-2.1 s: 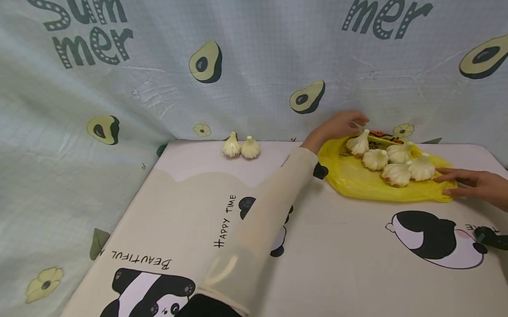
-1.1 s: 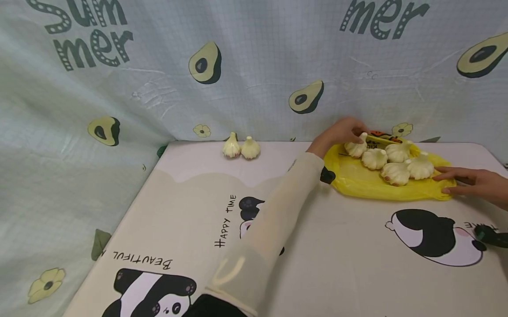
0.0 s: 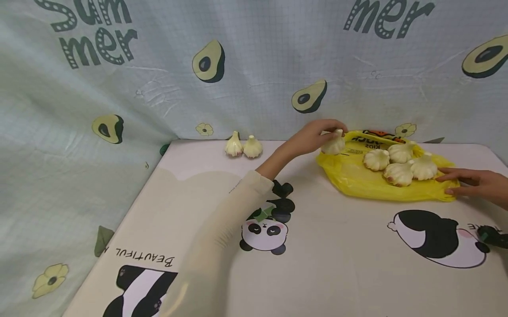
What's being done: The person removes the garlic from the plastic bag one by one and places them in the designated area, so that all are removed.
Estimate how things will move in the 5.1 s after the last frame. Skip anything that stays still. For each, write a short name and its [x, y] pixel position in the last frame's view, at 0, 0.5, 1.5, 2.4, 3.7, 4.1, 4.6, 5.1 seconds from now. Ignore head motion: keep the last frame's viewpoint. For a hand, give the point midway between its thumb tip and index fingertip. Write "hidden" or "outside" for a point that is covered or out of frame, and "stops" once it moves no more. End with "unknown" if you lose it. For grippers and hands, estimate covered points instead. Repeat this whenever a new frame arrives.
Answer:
white garlic bulb: [333, 144] [316, 150] [298, 152] [283, 156] [265, 151] [271, 148] stops
left hand: [340, 133] [321, 139] [300, 141] [285, 147] [265, 142] [269, 137] stops

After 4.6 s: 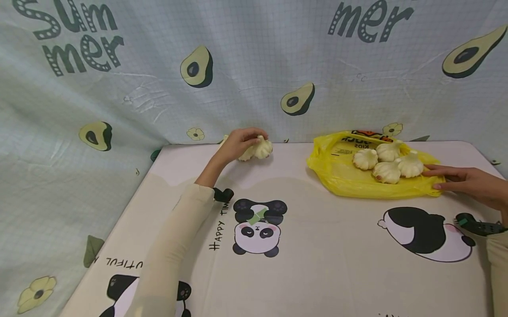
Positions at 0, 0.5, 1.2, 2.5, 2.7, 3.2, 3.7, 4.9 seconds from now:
left hand: [261, 139] [263, 140] [263, 143] [271, 136] [276, 138] [292, 142] [308, 146] [337, 153]

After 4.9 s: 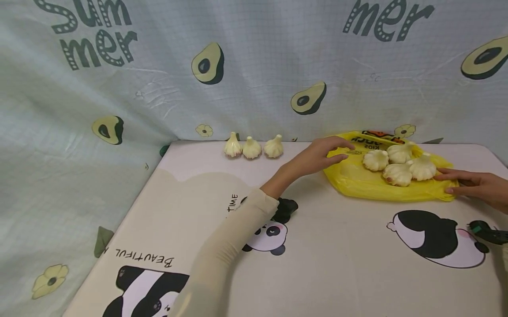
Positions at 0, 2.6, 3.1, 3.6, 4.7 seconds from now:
white garlic bulb: [375, 160] [375, 161] [376, 161] [374, 156] [311, 159]
left hand: [348, 153] [383, 152] [384, 151] [381, 144] [316, 145]

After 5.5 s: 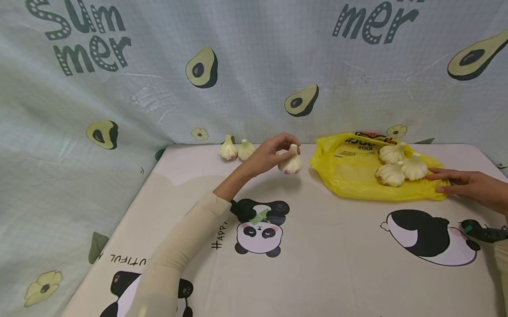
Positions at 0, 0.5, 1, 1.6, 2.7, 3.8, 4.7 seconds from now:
white garlic bulb: [290, 162] [280, 161] [268, 164] [248, 163] [228, 163] [220, 166] [218, 164]
left hand: [295, 150] [285, 151] [271, 152] [249, 152] [227, 152] [218, 155] [217, 153]
right hand: [421, 183] [423, 183] [423, 183] [423, 184] [427, 179] stops

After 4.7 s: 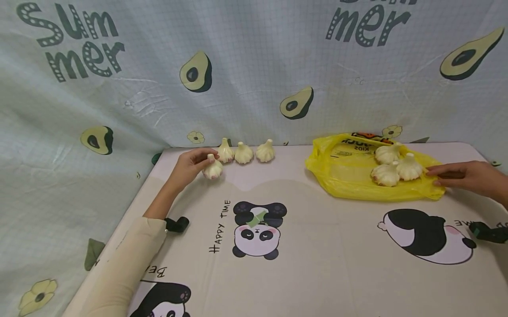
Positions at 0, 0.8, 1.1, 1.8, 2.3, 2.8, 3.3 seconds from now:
left hand: [213, 157] [215, 157] [216, 157] [217, 159] [225, 151] [255, 151] [285, 156]

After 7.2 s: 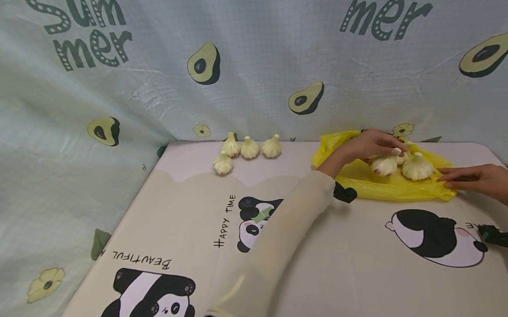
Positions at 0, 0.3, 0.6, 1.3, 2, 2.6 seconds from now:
white garlic bulb: [384, 165] [376, 161] [364, 164] [337, 167] [310, 171] [290, 173]
left hand: [398, 152] [388, 149] [377, 153] [346, 157] [317, 160] [295, 161]

